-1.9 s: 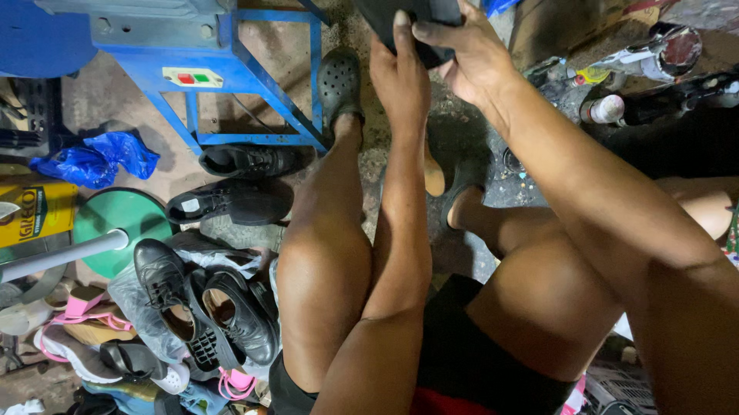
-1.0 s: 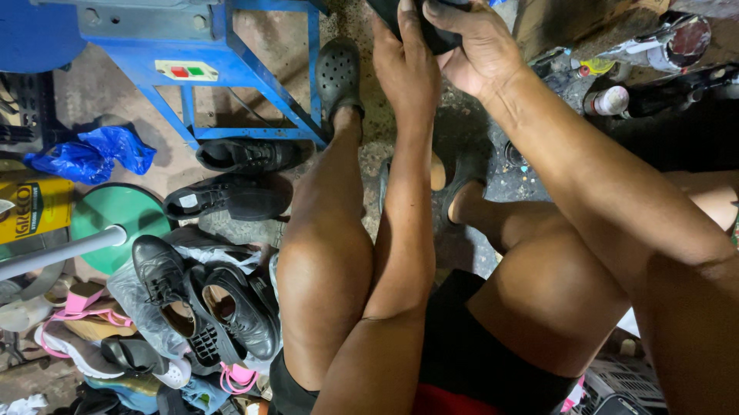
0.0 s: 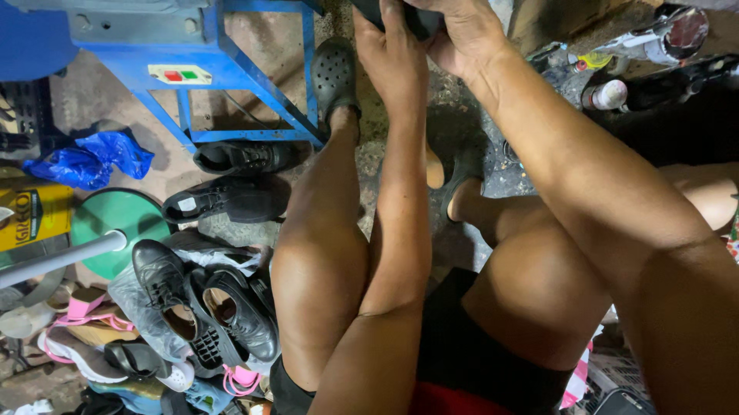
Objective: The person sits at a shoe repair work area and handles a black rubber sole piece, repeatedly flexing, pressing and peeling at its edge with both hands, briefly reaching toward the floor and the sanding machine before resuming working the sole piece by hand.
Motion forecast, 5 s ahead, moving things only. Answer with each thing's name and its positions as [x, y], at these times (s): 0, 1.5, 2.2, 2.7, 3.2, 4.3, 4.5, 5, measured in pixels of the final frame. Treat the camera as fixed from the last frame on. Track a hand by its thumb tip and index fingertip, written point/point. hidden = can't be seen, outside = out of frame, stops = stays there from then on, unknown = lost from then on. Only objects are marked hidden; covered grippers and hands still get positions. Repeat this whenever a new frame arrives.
black rubber sole piece: [402, 12] [410, 25] [410, 22] [410, 22] [405, 31] [417, 31] [417, 32] [411, 28]
left hand: outside [397, 16]/[402, 7] [391, 12]/outside [400, 21]/[394, 1] [393, 37]/[385, 15] [416, 28]/[407, 13] [416, 35]/[408, 19] [403, 35]/[401, 24]
right hand: outside [426, 16]/[416, 1] outside [431, 13]/outside [423, 18]/[419, 2] [440, 13]/[432, 1] [441, 18]/outside [438, 7]/[443, 13]

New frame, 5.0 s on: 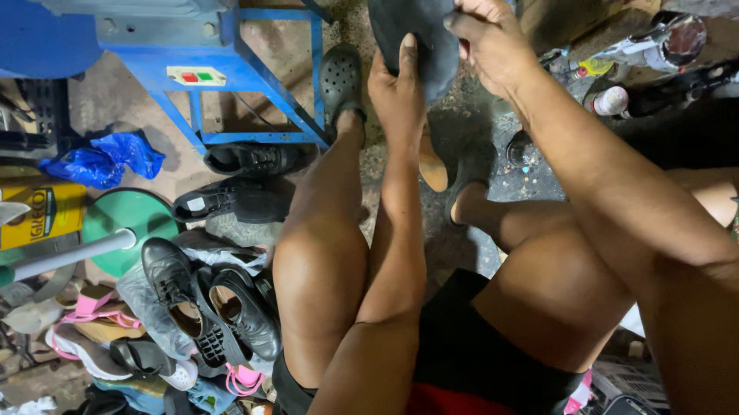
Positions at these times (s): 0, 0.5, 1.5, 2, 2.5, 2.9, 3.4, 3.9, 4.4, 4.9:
black rubber sole piece: [416, 35] [416, 24] [411, 37] [406, 19] [415, 33] [414, 34] [420, 40] [440, 51] [420, 33] [390, 19]
left hand: [408, 41]/[406, 30] [399, 6]/outside [403, 42]/[396, 25] [391, 14]/[387, 0] [403, 35]/[400, 17] [399, 26]/[392, 12] [411, 45]/[406, 27] [408, 37]/[409, 36] [411, 33]/[409, 20] [394, 14]/outside
right hand: [442, 14]/[447, 20] [435, 9]/outside [436, 43]/[424, 9] [425, 17]/[413, 0] [440, 38]/[431, 8] [429, 13]/[416, 5] [437, 30]/[421, 23] [459, 19]/[451, 26] [440, 23]/outside [435, 8]/outside

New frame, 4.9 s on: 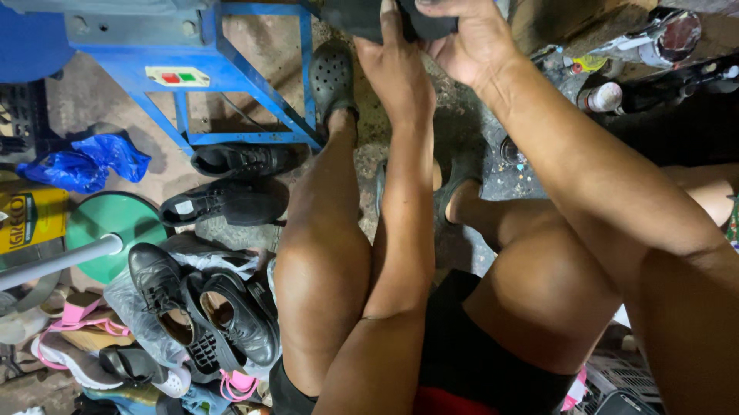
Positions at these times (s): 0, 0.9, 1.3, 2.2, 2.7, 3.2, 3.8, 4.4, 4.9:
black rubber sole piece: [381, 15] [399, 35] [383, 22] [393, 21] [402, 27] [409, 32] [410, 39] [413, 29] [415, 46]
left hand: [385, 10]/outside [399, 31]/[391, 14] [389, 13]/outside [398, 16]/outside [393, 6]/outside [395, 8]/[385, 1] [405, 31]/[395, 12] [404, 15]/[399, 1] [412, 39]/[396, 19]
right hand: [427, 4]/outside [438, 29]/[428, 11] [419, 15]/[415, 5] [428, 21]/outside unknown

